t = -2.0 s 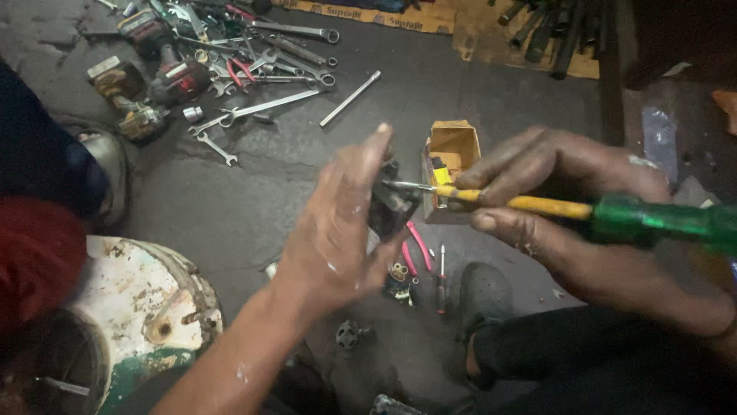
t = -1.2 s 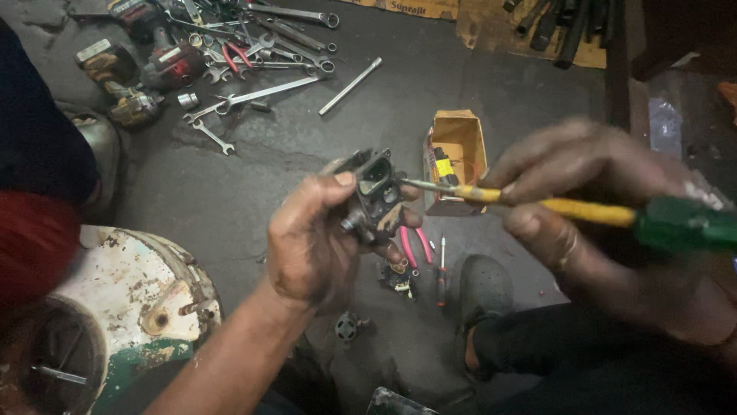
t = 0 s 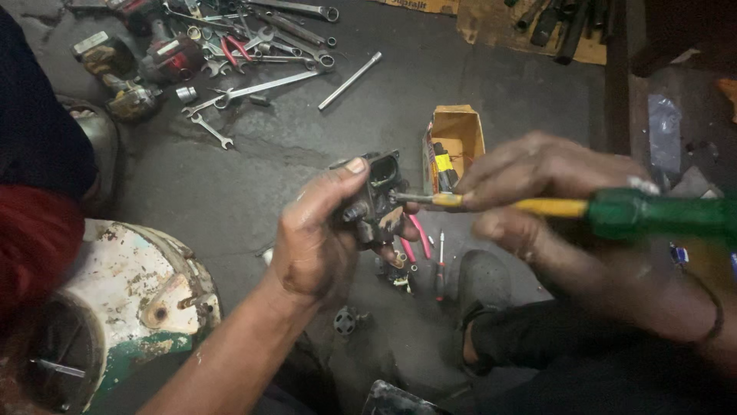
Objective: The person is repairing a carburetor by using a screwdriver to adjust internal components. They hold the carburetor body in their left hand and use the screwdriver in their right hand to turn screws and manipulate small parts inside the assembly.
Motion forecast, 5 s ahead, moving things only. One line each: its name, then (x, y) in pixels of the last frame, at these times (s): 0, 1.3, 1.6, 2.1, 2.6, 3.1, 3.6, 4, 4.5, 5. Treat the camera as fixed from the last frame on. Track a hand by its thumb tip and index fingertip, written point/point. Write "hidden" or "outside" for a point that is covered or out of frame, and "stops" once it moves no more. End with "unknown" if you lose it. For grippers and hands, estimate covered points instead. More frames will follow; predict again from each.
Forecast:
black carburetor body: (377, 201) (381, 201) (380, 203) (380, 202) (386, 202) (380, 197) (386, 206) (385, 203) (379, 200) (364, 177)
green-handled screwdriver with yellow shaft: (568, 207) (564, 226) (570, 192) (624, 160) (588, 187) (566, 263) (572, 192) (615, 170) (600, 249) (631, 218)
left hand: (352, 164)/(396, 177) (370, 169)/(397, 170) (359, 177)/(392, 168) (359, 169)/(397, 177) (370, 169)/(402, 180) (348, 154)/(391, 172) (363, 170)/(402, 182) (355, 165)/(400, 182) (351, 161)/(393, 179) (359, 222)/(366, 148)
right hand: (480, 220)/(484, 211) (465, 232)/(471, 222) (476, 205)/(477, 200) (534, 165)/(532, 171) (481, 202)/(487, 194) (493, 299)/(455, 253) (481, 204)/(481, 200) (514, 184)/(509, 187) (486, 256)/(489, 230) (510, 221)/(509, 199)

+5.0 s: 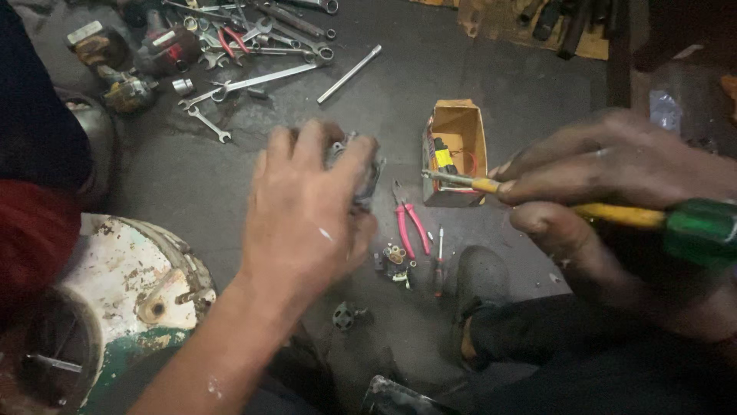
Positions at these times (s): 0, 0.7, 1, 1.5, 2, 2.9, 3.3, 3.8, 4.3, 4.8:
black carburetor body: (362, 173) (359, 189) (343, 194) (343, 206) (356, 211) (382, 205) (387, 207) (376, 209) (382, 209) (384, 211)
green-handled screwdriver with yellow shaft: (631, 216) (630, 164) (609, 180) (591, 195) (581, 203) (586, 222) (559, 224) (565, 249) (533, 275) (551, 249)
left hand: (357, 218)/(365, 143) (318, 147)/(384, 160) (294, 142)/(376, 183) (315, 141)/(366, 184) (330, 147)/(378, 186) (381, 171)/(370, 178) (386, 176)/(372, 185) (352, 165)/(376, 175) (365, 166)/(379, 174) (374, 173)/(380, 181)
right hand: (509, 218)/(508, 196) (533, 172)/(522, 154) (521, 191)/(513, 171) (498, 205)/(494, 194) (493, 210)/(492, 202) (493, 219)/(489, 213) (470, 229)/(471, 227) (472, 252)/(468, 240) (465, 285)/(444, 250) (461, 269)/(462, 237)

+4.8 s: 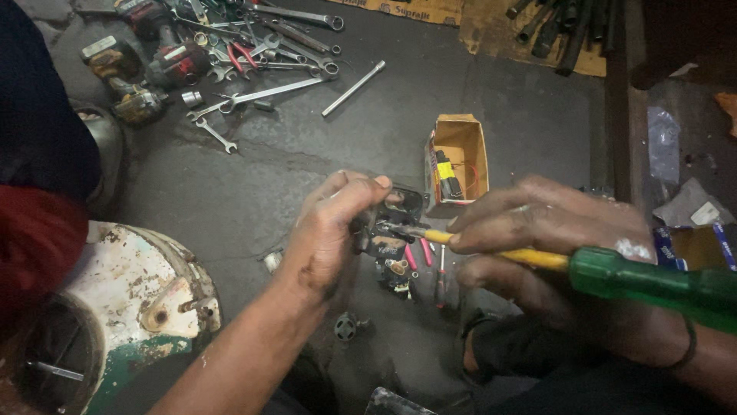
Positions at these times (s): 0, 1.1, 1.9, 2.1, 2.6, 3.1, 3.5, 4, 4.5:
green-handled screwdriver with yellow shaft: (552, 262) (549, 243) (544, 271) (534, 281) (548, 252) (540, 269) (531, 269) (543, 266) (536, 263)
right hand: (463, 281)/(465, 249) (465, 262)/(466, 249) (466, 279)/(461, 252) (456, 285)/(453, 261) (466, 266)/(469, 246) (468, 278)/(465, 260) (459, 273)/(455, 261) (471, 268)/(471, 257) (467, 272)/(469, 256)

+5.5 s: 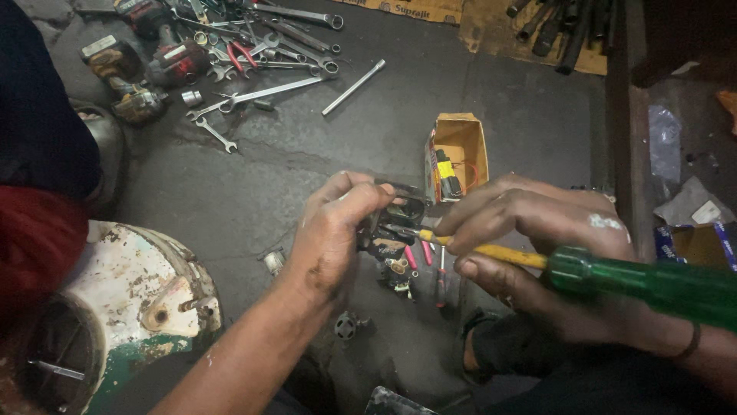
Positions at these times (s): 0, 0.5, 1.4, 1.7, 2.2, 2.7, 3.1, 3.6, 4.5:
black carburetor body: (391, 220) (393, 221) (394, 221) (392, 222) (388, 219) (386, 219) (377, 212) (386, 209) (384, 204)
green-handled screwdriver with yellow shaft: (534, 261) (541, 240) (568, 230) (545, 260) (577, 254) (587, 252) (586, 250) (701, 136) (640, 229)
left hand: (380, 191)/(385, 191) (380, 193)/(385, 195) (381, 193)/(385, 193) (387, 191)/(387, 199) (371, 189)/(385, 191) (367, 193)/(384, 189) (356, 169)/(381, 184) (385, 224)/(392, 174) (374, 222)/(382, 181)
right hand: (464, 270)/(466, 253) (465, 254)/(468, 243) (490, 245)/(490, 240) (471, 263)/(474, 254) (487, 256)/(494, 236) (502, 260)/(501, 240) (501, 250)/(504, 234) (632, 135)/(601, 124) (543, 225)/(549, 209)

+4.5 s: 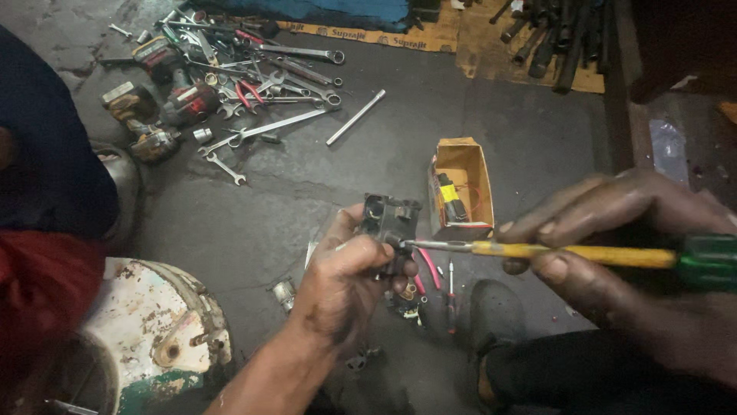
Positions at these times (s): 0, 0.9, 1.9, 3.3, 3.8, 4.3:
black carburetor body: (388, 234) (379, 222) (384, 222) (382, 235) (333, 209) (372, 206)
green-handled screwdriver with yellow shaft: (643, 257) (586, 181) (587, 179) (577, 206) (667, 121) (631, 194)
left hand: (379, 253)/(386, 211) (422, 245)/(363, 202) (426, 247)/(365, 204) (391, 231)/(370, 213) (336, 207)/(310, 188) (374, 216)/(339, 182)
right hand: (546, 254)/(550, 238) (533, 192)/(520, 194) (538, 200)/(527, 196) (523, 229)/(515, 214) (625, 145)/(620, 157) (557, 195)/(558, 192)

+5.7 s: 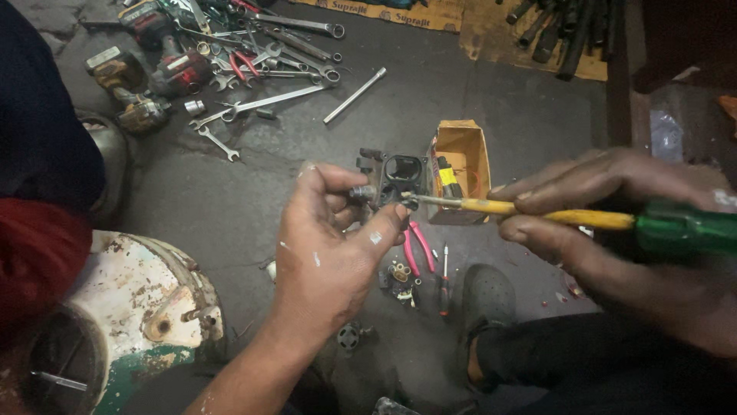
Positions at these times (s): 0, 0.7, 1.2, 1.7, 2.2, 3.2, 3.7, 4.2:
green-handled screwdriver with yellow shaft: (606, 219) (596, 232) (594, 232) (579, 252) (585, 232) (591, 244) (602, 236) (604, 239)
right hand: (523, 231)/(539, 210) (512, 244)/(521, 216) (518, 247)/(520, 222) (491, 256)/(507, 233) (505, 245)/(509, 222) (510, 253)/(520, 224) (516, 239)/(531, 221) (515, 237)/(531, 216)

